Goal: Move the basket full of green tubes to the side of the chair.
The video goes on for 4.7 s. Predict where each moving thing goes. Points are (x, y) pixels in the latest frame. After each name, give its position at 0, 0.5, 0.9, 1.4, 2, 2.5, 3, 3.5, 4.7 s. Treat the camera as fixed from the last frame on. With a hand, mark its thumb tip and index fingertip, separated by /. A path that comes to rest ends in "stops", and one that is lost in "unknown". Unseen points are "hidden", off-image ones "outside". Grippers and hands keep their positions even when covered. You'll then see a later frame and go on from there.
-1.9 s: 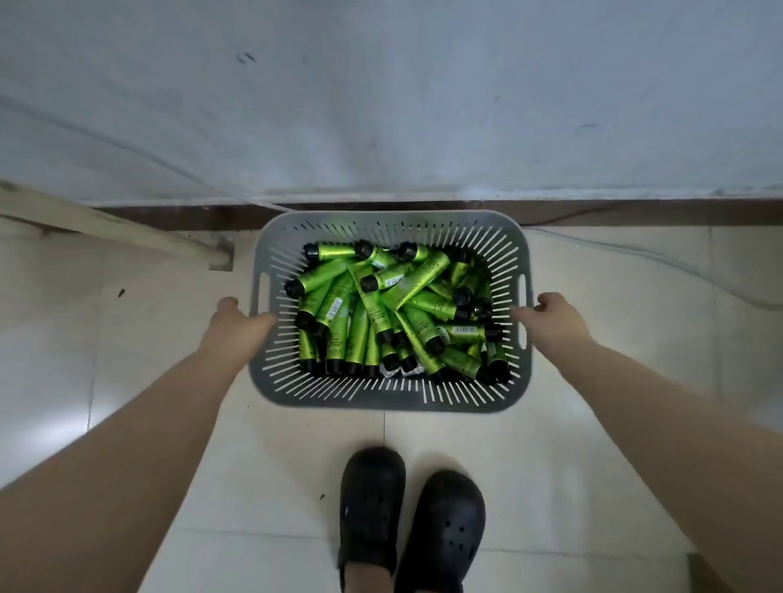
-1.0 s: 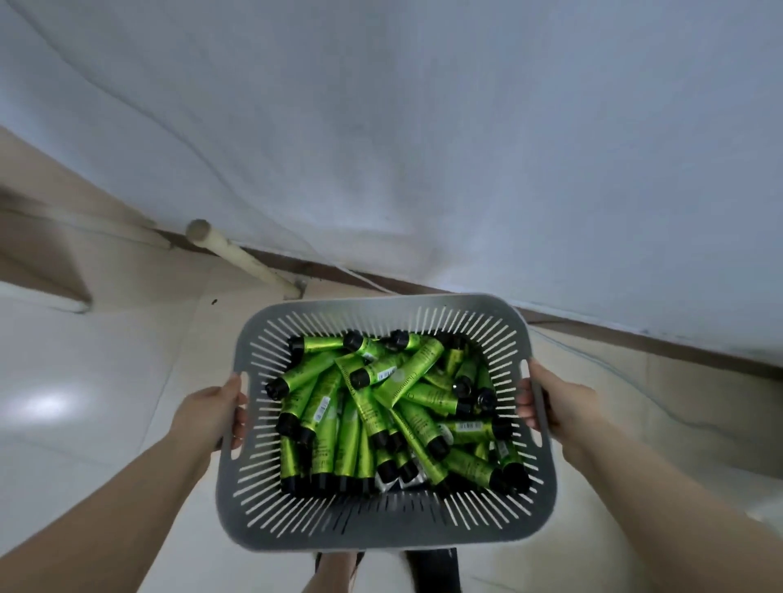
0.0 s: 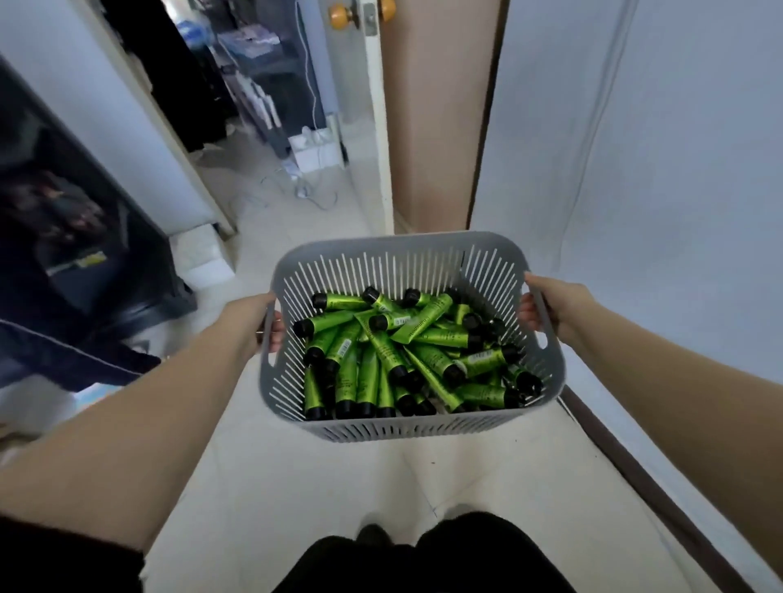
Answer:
gray slotted plastic basket: (410, 339) (194, 446) outside outside outside outside hidden hidden outside
left hand: (274, 293)/(278, 319) outside outside outside unknown
right hand: (521, 275)/(525, 301) (279, 323)/(290, 340) (76, 425)/(97, 436) outside outside outside outside outside outside

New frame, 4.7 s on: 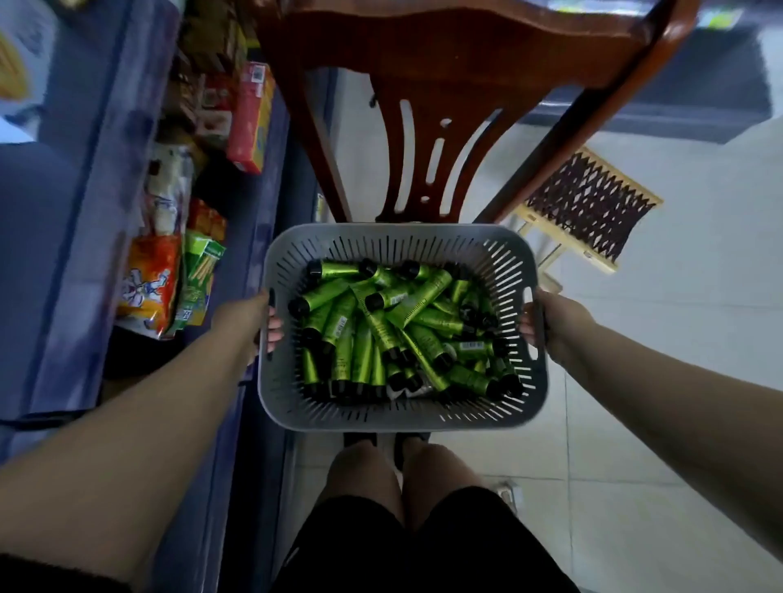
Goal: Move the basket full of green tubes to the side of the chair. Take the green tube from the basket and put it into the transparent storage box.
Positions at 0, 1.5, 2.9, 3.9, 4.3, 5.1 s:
green tube with black cap: (390, 297) (401, 279) hidden hidden hidden hidden
left hand: (269, 287)/(277, 312) (396, 285)/(388, 271) unknown
right hand: (529, 287)/(525, 307) (420, 273)/(449, 272) unknown

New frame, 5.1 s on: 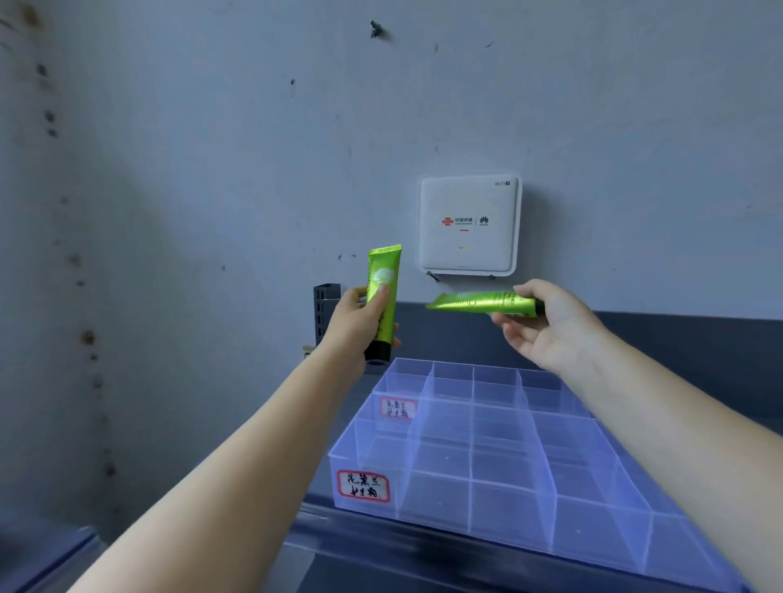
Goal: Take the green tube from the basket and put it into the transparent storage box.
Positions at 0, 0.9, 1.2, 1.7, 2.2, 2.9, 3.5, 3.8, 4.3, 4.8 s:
green tube with black cap: (382, 303) (400, 322) (406, 338) (400, 345) (398, 338) (409, 342) (409, 348) stops
green tube with black cap: (486, 304) (446, 310) (429, 327) (418, 347) (409, 339) (406, 350) stops
left hand: (387, 284)/(382, 290) (410, 319)/(402, 314) (415, 337)/(405, 333) (409, 332)/(402, 340) (406, 335)/(403, 338) (404, 332)/(411, 336) (368, 262)/(372, 263) (472, 280)/(483, 283) outside unknown
right hand: (508, 293)/(511, 299) (427, 326)/(435, 313) (420, 337)/(420, 329) (413, 355)/(414, 339) (408, 349)/(404, 332) (406, 361)/(407, 350) (442, 282)/(437, 284) (554, 302)/(550, 306) outside unknown

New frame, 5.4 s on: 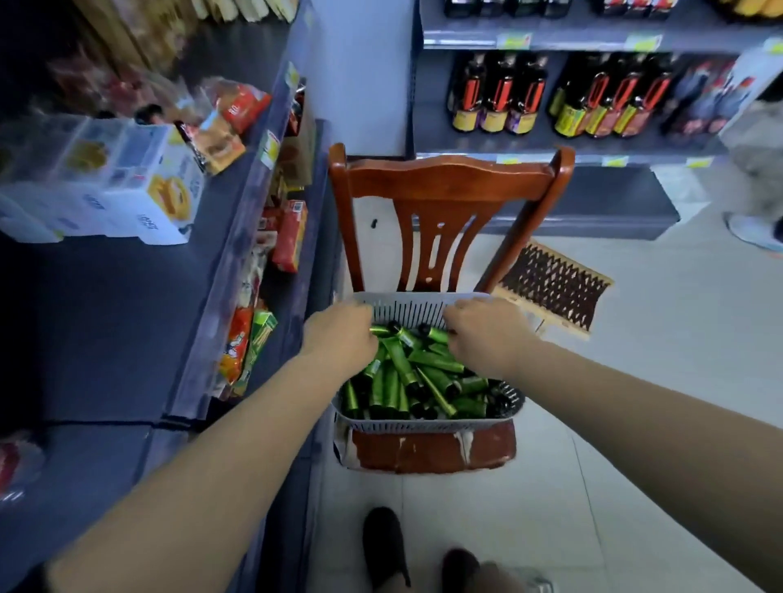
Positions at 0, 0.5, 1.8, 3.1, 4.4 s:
green tube with black cap: (400, 361) (399, 354) (372, 241) hidden hidden
green tube with black cap: (438, 361) (426, 353) (423, 244) hidden hidden
left hand: (370, 324)/(367, 321) (397, 362)/(395, 358) (376, 239)/(371, 229) unknown
right hand: (450, 325)/(454, 325) (429, 357)/(429, 345) (413, 228)/(413, 227) unknown

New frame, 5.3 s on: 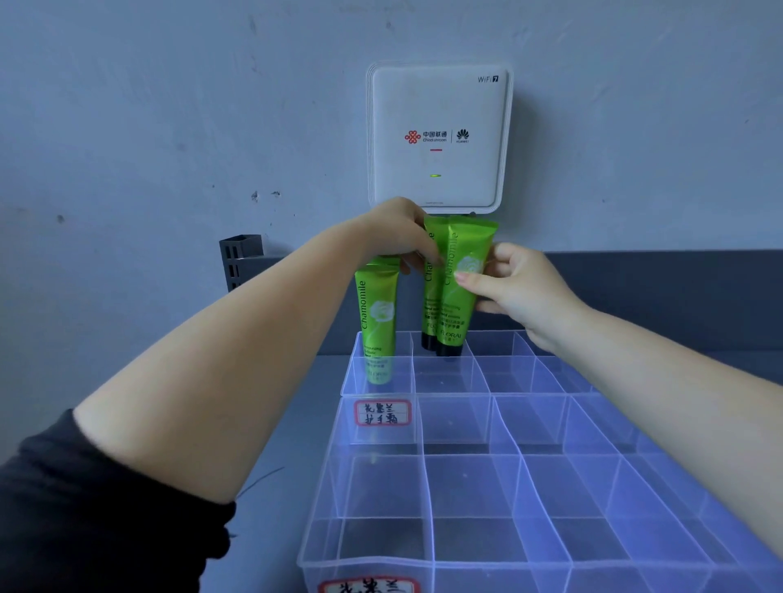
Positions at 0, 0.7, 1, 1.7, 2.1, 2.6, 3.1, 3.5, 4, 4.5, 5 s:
green tube with black cap: (434, 284) (441, 292) (433, 306) (431, 311) (443, 313) (444, 312) (445, 314) (445, 317) (445, 317) (445, 317) hidden
green tube with black cap: (461, 289) (447, 325) (446, 328) (443, 327) (442, 328) (444, 327) (445, 327) (447, 328) (447, 328) (447, 328) hidden
left hand: (437, 267)/(433, 253) (432, 264)/(436, 264) (426, 278)/(438, 269) (430, 269)/(433, 279) (437, 262)/(440, 277) (440, 263)/(444, 279) (442, 264)/(447, 283) (439, 234)/(442, 240) (503, 226)/(512, 218) outside unknown
right hand: (454, 275)/(456, 261) (440, 309)/(439, 300) (439, 312)/(442, 306) (434, 312)/(437, 305) (433, 311)/(437, 306) (434, 311)/(441, 307) (435, 311)/(444, 309) (461, 276)/(474, 266) (609, 246)/(602, 240) outside unknown

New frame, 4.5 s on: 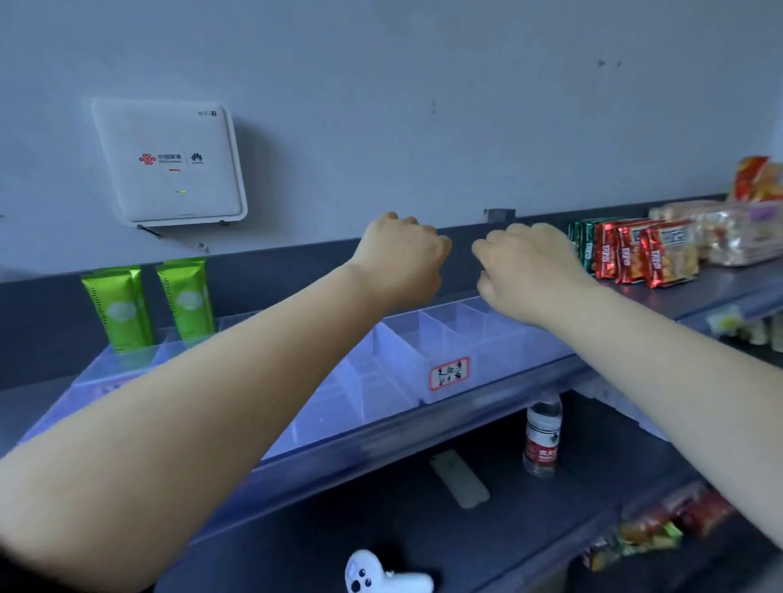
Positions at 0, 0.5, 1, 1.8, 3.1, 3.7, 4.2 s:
green tube with black cap: hidden hidden hidden hidden outside outside (687, 278)
green tube with black cap: hidden hidden hidden outside outside outside (769, 287)
left hand: (425, 252)/(421, 259) outside outside outside outside outside (687, 216)/(683, 234)
right hand: (482, 261)/(488, 259) outside outside outside outside outside (757, 290)/(755, 269)

